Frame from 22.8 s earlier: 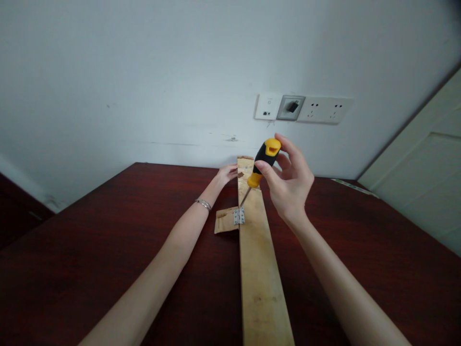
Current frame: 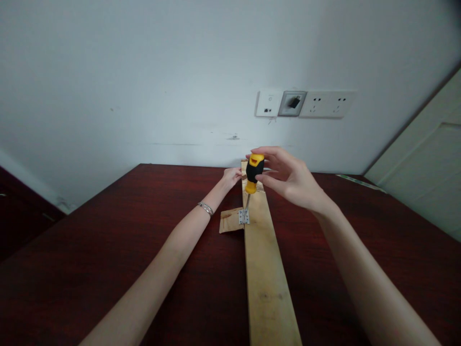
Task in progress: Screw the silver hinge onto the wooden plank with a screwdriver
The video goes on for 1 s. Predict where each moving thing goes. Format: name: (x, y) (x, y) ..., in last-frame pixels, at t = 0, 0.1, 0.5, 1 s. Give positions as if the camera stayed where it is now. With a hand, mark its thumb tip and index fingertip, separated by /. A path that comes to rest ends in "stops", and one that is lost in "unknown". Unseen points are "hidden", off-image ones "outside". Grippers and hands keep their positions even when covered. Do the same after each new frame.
yellow and black screwdriver: (253, 176) (253, 176) (257, 173) (264, 171)
right hand: (259, 179)/(252, 155) (256, 178)/(252, 155) (251, 177)/(255, 153) (261, 174)/(266, 148)

